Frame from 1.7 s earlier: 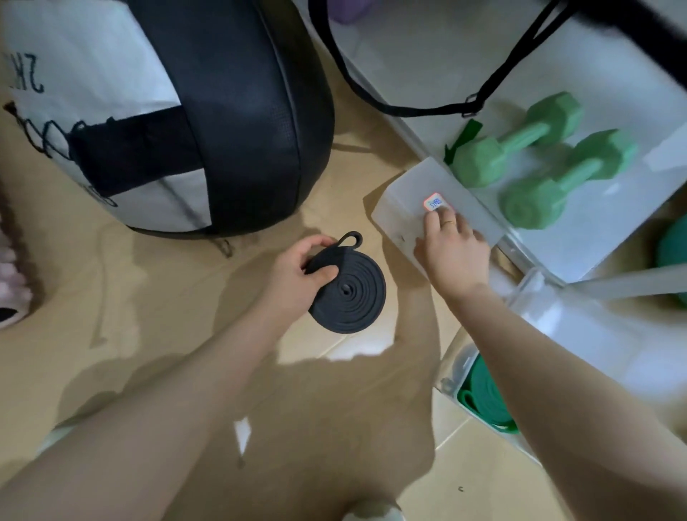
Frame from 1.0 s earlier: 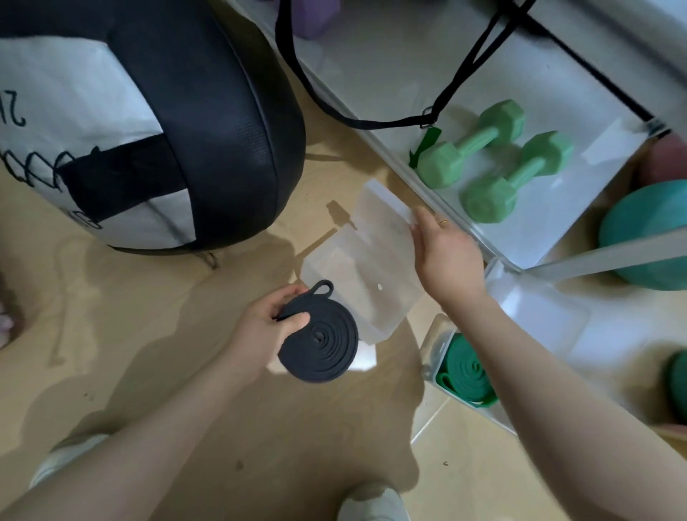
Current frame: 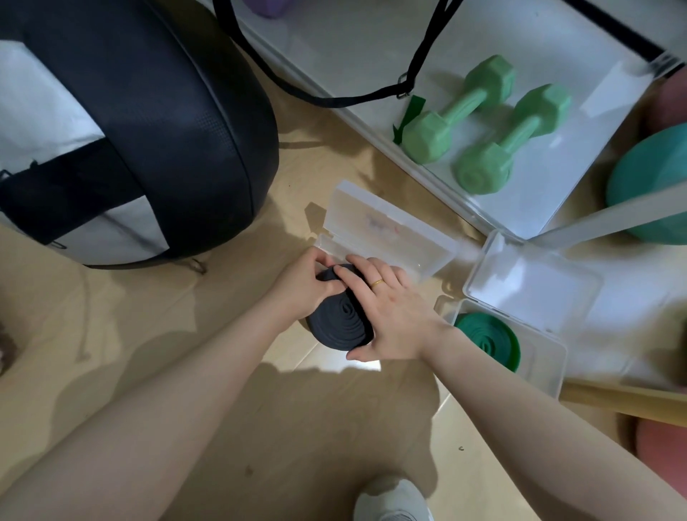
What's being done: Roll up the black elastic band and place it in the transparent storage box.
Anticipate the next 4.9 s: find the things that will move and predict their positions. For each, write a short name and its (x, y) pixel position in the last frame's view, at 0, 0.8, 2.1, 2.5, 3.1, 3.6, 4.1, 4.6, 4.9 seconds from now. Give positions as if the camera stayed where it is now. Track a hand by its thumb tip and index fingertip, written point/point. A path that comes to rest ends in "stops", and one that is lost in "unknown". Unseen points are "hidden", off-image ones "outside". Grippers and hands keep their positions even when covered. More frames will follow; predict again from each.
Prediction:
rolled black elastic band: (343, 308) (359, 298) (349, 275) (351, 276) (344, 273) (341, 271) stops
frosted plastic storage box with label: (378, 263) (369, 275) (343, 248) (344, 253) (342, 249) (342, 248) (338, 240) stops
left hand: (344, 281)/(335, 267) (326, 326)/(305, 326) (320, 297)/(301, 285) (331, 297)/(331, 274) (328, 287)/(308, 280) (320, 297)/(311, 272) (271, 305)/(288, 290) (316, 287)/(320, 276) (291, 298)/(305, 284)
right hand: (344, 356)/(339, 266) (330, 333)/(378, 298) (327, 307)/(376, 278) (319, 305)/(370, 281) (337, 308)/(369, 283) (331, 299)/(365, 288) (338, 297)/(366, 293) (354, 267)/(365, 257) (372, 267)/(367, 254)

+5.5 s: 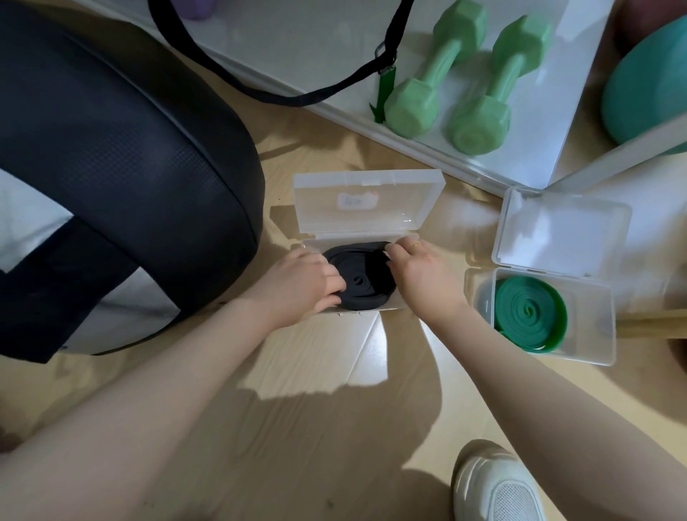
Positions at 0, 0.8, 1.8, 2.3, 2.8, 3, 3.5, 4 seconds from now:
frosted plastic storage box with label: (361, 245) (364, 247) (364, 271) (371, 256) (370, 251) (370, 248) stops
left hand: (345, 291)/(351, 278) (331, 290)/(333, 262) (342, 316)/(316, 251) (343, 293)/(332, 248) (339, 285)/(332, 243) (330, 292)/(330, 244) (488, 283)/(488, 242) (554, 219)/(540, 183)
right hand: (407, 292)/(399, 273) (410, 256)/(399, 252) (394, 317)/(382, 274) (388, 277)/(373, 272) (389, 275)/(365, 255) (385, 290)/(366, 261) (595, 255)/(596, 234) (637, 247)/(650, 223)

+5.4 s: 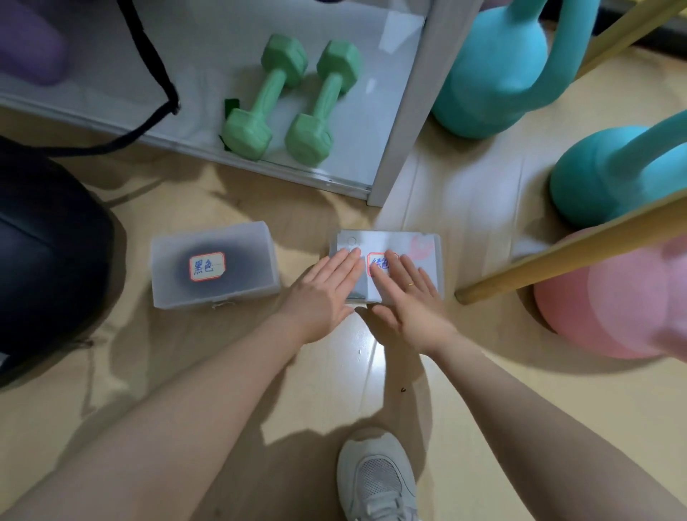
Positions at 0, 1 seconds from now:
frosted plastic storage box with label: (214, 265) (244, 197)
clear storage box with green band: (386, 267) (350, 220)
left hand: (344, 309)/(350, 266) (236, 222)/(278, 191)
right hand: (373, 302)/(375, 259) (340, 246)/(352, 215)

